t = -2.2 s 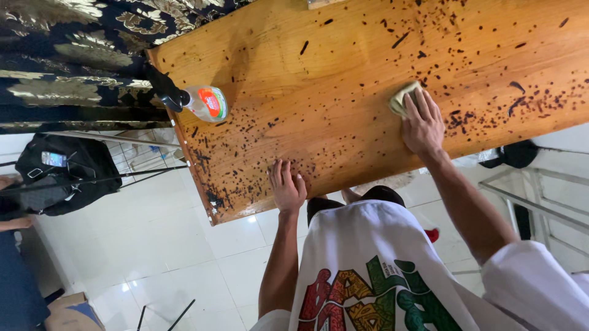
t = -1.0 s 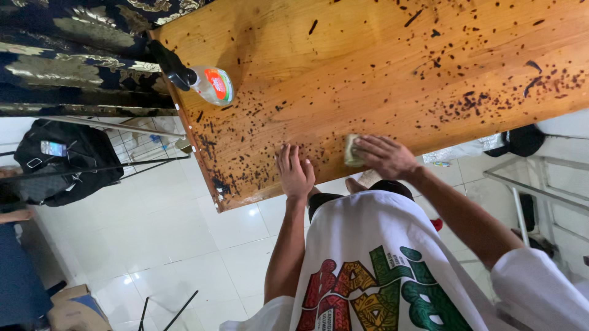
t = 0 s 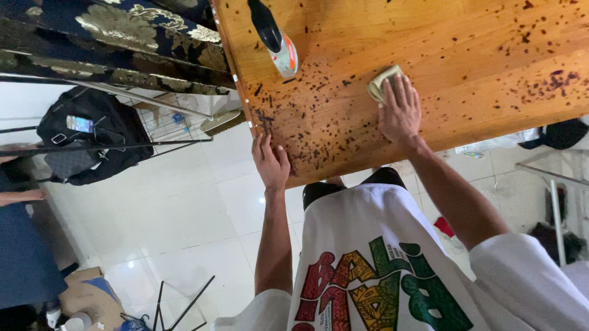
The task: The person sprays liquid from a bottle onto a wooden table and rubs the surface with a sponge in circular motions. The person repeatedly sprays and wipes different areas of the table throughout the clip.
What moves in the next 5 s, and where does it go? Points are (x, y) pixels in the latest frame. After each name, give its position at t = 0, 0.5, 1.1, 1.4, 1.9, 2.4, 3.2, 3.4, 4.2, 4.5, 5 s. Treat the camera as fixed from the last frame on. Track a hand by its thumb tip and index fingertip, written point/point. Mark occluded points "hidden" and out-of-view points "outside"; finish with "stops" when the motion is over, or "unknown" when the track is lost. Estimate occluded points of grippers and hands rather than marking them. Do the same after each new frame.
pale yellow-green sponge: (386, 84) (347, 144) (295, 154) (307, 105) (315, 150) (288, 149) (336, 130) (394, 64) outside (342, 16) outside
left hand: (279, 146)/(268, 135) (276, 148)/(266, 136) (272, 150)/(263, 135) (273, 151)/(264, 135) (274, 152)/(264, 135) (274, 153)/(263, 136) (283, 141)/(268, 127) (307, 121)/(290, 104) (349, 85)/(334, 68) stops
right hand: (382, 105)/(386, 80) (360, 158)/(348, 141) (313, 168)/(299, 155) (319, 122)/(307, 106) (329, 167)/(312, 159) (301, 162)/(286, 149) (350, 144)/(336, 129) (399, 83)/(396, 58) (414, 19)/outside (351, 36)/(342, 12) outside

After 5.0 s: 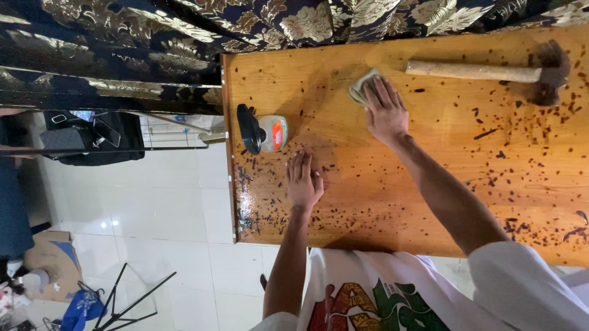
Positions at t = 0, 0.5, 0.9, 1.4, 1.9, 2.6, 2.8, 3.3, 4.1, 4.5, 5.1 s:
pale yellow-green sponge: (366, 87) (358, 146) (338, 86) (371, 106) (334, 144) (328, 141) (361, 142) (306, 135) (311, 114) (321, 170) (335, 168)
spray bottle with black nozzle: (265, 132) (265, 132) (265, 132) (265, 132) (265, 132) (265, 132) (275, 125) (250, 94) (247, 112) (253, 169) (241, 171)
left hand: (315, 173)/(308, 155) (316, 172)/(309, 154) (316, 172)/(309, 153) (316, 169)/(308, 150) (321, 164)/(310, 143) (309, 150)/(268, 138) (300, 137)/(262, 125) (266, 110)/(244, 95) (262, 112)/(249, 86) (263, 158)/(256, 132) (253, 139)/(250, 138)
right hand: (369, 108)/(366, 86) (368, 158)/(360, 145) (340, 106)/(337, 83) (377, 127)/(373, 105) (342, 161)/(334, 143) (335, 164)/(331, 143) (360, 166)/(361, 146) (313, 155)/(308, 134) (311, 135)/(309, 113) (324, 190)/(322, 171) (337, 189)/(335, 170)

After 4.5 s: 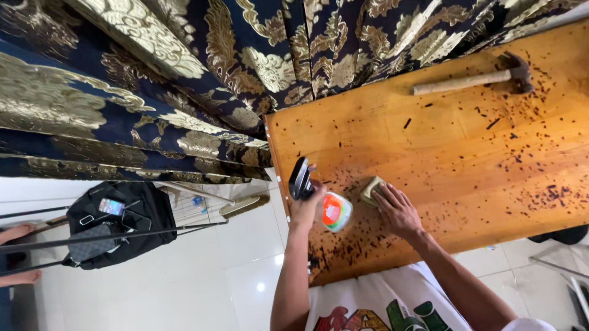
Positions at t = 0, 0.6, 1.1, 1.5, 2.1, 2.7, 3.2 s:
pale yellow-green sponge: (373, 191) (382, 188) (396, 188) (414, 186) stops
spray bottle with black nozzle: (322, 200) (312, 205) (369, 196) (423, 181) (372, 184) (465, 170) (381, 193)
left hand: (325, 190)/(313, 170) (312, 176)/(307, 177) (371, 176)/(363, 174) (417, 178)/(408, 170) (355, 178)/(347, 173) (445, 169)/(435, 166) (359, 183)/(351, 183)
right hand: (381, 209)/(374, 191) (389, 206)/(383, 188) (402, 206)/(397, 188) (419, 207)/(414, 189) (427, 202)/(420, 184) (424, 206)/(419, 189) (425, 203)/(419, 185)

